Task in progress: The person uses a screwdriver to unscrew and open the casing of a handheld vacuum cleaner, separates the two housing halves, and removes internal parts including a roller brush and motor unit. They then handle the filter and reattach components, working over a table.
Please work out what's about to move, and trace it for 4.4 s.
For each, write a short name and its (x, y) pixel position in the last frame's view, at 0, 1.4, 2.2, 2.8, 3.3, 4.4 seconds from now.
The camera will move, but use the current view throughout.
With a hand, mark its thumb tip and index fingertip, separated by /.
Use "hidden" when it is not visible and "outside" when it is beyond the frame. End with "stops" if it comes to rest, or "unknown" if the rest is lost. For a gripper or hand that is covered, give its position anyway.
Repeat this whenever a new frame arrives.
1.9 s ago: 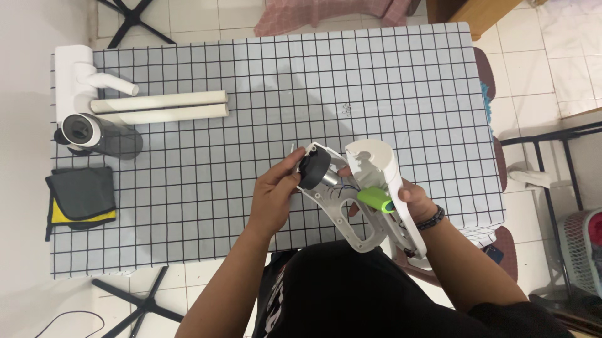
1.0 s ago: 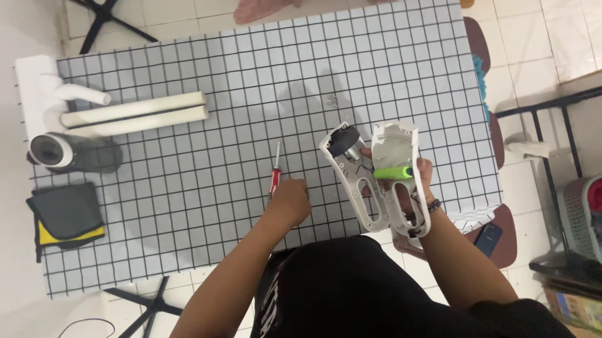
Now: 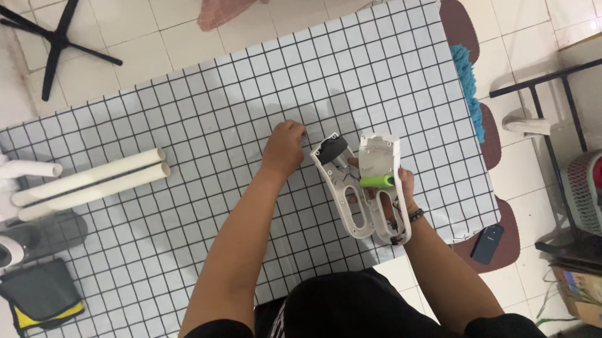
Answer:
white vented housing half: (342, 188) (311, 226) (289, 260) (279, 224) (295, 218) (301, 221)
white housing half with green battery: (384, 186) (382, 207) (363, 231) (323, 200) (328, 206) (334, 199)
black motor unit: (333, 150) (304, 178) (264, 202) (268, 183) (286, 181) (281, 192)
left hand: (296, 140)/(303, 135) (305, 202)/(284, 158) (258, 229)/(249, 190) (257, 193)/(259, 174) (276, 186)/(270, 173) (291, 216)/(276, 201)
right hand: (400, 169)/(361, 150) (410, 187)/(339, 168) (394, 203)/(307, 197) (332, 177)/(309, 181) (323, 182)/(315, 177) (326, 217)/(322, 204)

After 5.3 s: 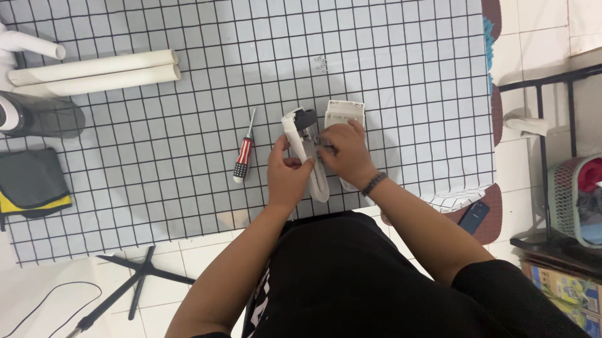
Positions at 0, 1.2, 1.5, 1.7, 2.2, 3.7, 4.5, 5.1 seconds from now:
white vented housing half: (304, 155) (303, 154) (296, 148) (291, 144) (277, 110) (292, 145) (290, 136) (292, 147)
white housing half with green battery: (344, 136) (346, 138) (342, 137) (338, 137) (341, 111) (329, 143) (326, 148) (335, 147)
black motor unit: (305, 120) (296, 118) (293, 109) (288, 102) (291, 67) (283, 105) (308, 109) (301, 110)
left hand: (313, 160)/(289, 134) (302, 158)/(282, 139) (299, 155)/(278, 136) (296, 148)/(276, 129) (302, 147)/(271, 118) (288, 152)/(277, 133) (295, 153)/(286, 130) (292, 154)/(284, 134)
right hand: (318, 146)/(319, 134) (346, 137)/(360, 127) (346, 138)/(353, 129) (350, 139)/(346, 130) (360, 126)/(355, 109) (337, 151)/(337, 132) (340, 153)/(333, 143) (323, 157)/(327, 145)

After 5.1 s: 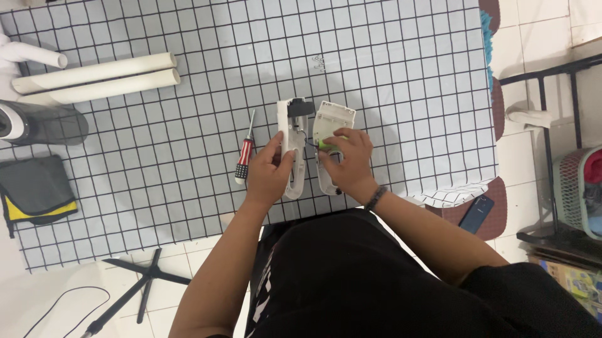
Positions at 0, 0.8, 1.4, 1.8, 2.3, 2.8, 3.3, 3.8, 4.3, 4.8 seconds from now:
black motor unit: (300, 110) (303, 113) (304, 112) (304, 115) (305, 114) (295, 115) (291, 122) (290, 120) (286, 122) (302, 120)
left hand: (292, 154)/(283, 134) (294, 158)/(285, 138) (296, 157)/(286, 136) (295, 163)/(285, 140) (297, 159)/(286, 138) (290, 160)/(280, 140) (283, 163)/(277, 146) (284, 163)/(276, 146) (293, 166)/(277, 144) (299, 164)/(287, 144)
right hand: (324, 156)/(326, 143) (311, 138)/(310, 135) (311, 136)/(312, 132) (336, 107)/(343, 93) (340, 120)/(341, 123) (335, 130)/(334, 132) (330, 139)/(340, 129) (329, 139)/(328, 134) (332, 130)/(334, 125) (329, 135)/(348, 103)

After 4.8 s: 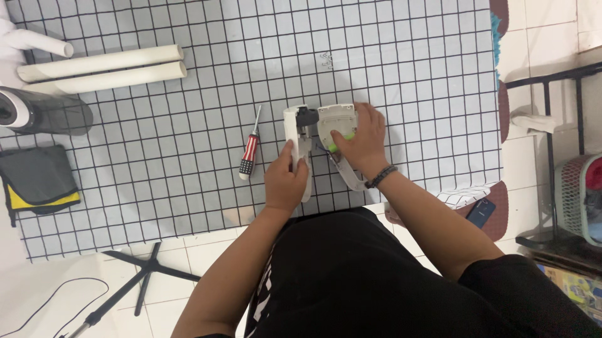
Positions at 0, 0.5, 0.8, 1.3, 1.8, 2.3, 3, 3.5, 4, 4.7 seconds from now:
white vented housing half: (297, 150) (301, 140) (301, 145) (301, 152) (294, 145) (285, 142) (286, 141) (296, 148) (307, 161) (219, 163)
black motor unit: (308, 117) (318, 117) (314, 122) (309, 120) (319, 116) (347, 118) stops
left hand: (303, 161)/(292, 141) (309, 161)/(299, 143) (304, 162)/(298, 147) (299, 160)/(292, 147) (289, 155)/(282, 142) (273, 151)/(269, 137) (275, 151)/(270, 138) (280, 159)/(280, 145) (293, 176)/(290, 156) (202, 186)/(174, 163)
right hand: (334, 133)/(355, 101) (322, 127)/(321, 109) (320, 133)/(319, 118) (319, 129)/(317, 116) (331, 127)/(332, 113) (362, 127)/(363, 109) (353, 134)/(361, 115) (328, 151)/(342, 119) (331, 132)/(300, 135) (230, 124)/(199, 141)

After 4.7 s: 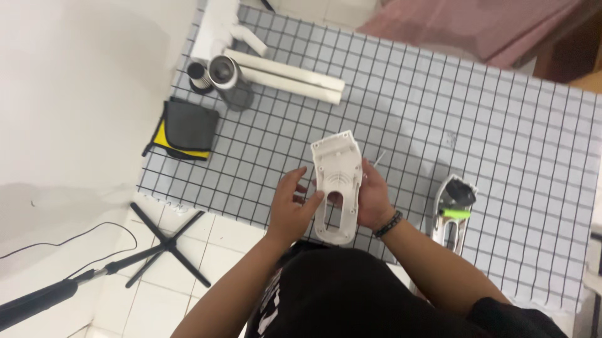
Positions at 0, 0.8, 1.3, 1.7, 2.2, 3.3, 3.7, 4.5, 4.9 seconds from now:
white vented housing half: (337, 184) (313, 168) (252, 155) (256, 157) (277, 181) (382, 201) (375, 200) (438, 193) (471, 193)
grey and yellow cloth: (186, 130) (186, 130) (194, 125) (205, 124) (235, 152) (414, 207) (407, 203) (373, 160) (411, 149)
left hand: (321, 196)/(305, 168) (291, 169)/(270, 140) (222, 142)/(194, 113) (199, 136)/(203, 126) (241, 183)/(250, 149) (407, 255)/(403, 187) (394, 235)/(408, 187) (338, 136)/(351, 138) (374, 153)/(370, 125)
right hand: (364, 158)/(329, 160) (336, 131)/(300, 138) (276, 124)/(241, 125) (291, 130)/(253, 124) (313, 164)/(279, 148) (423, 182)/(387, 177) (414, 185)/(386, 178) (489, 175)/(426, 157) (518, 175)/(457, 144)

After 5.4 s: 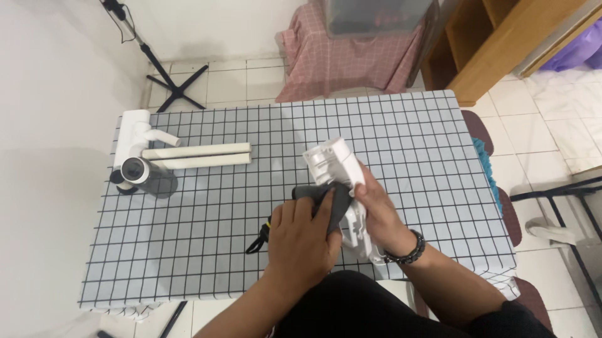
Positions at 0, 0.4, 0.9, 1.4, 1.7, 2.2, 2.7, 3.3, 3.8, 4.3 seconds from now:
white vented housing half: (344, 197) (346, 202) (339, 207) (352, 205) (347, 209) (340, 213) (341, 219) (338, 220) (340, 223) (339, 225)
grey and yellow cloth: (318, 204) (316, 238) (299, 194) (280, 215) (302, 204) (236, 225) (245, 209) (297, 250) (310, 188) (282, 207)
left hand: (334, 231)/(331, 194) (314, 233)/(318, 221) (333, 223)/(326, 186) (280, 204)/(280, 198) (298, 219)/(306, 192) (316, 208)/(312, 195) (312, 214)/(313, 196) (311, 207)/(298, 196) (321, 201)/(311, 191) (338, 213)/(336, 193)
right hand: (363, 182)/(339, 159) (377, 178)/(334, 176) (352, 195)/(325, 171) (381, 185)/(336, 179) (378, 189)/(335, 179) (355, 208)/(332, 176) (358, 204)/(330, 180) (350, 216)/(330, 181) (364, 209)/(331, 190) (361, 219)/(330, 207)

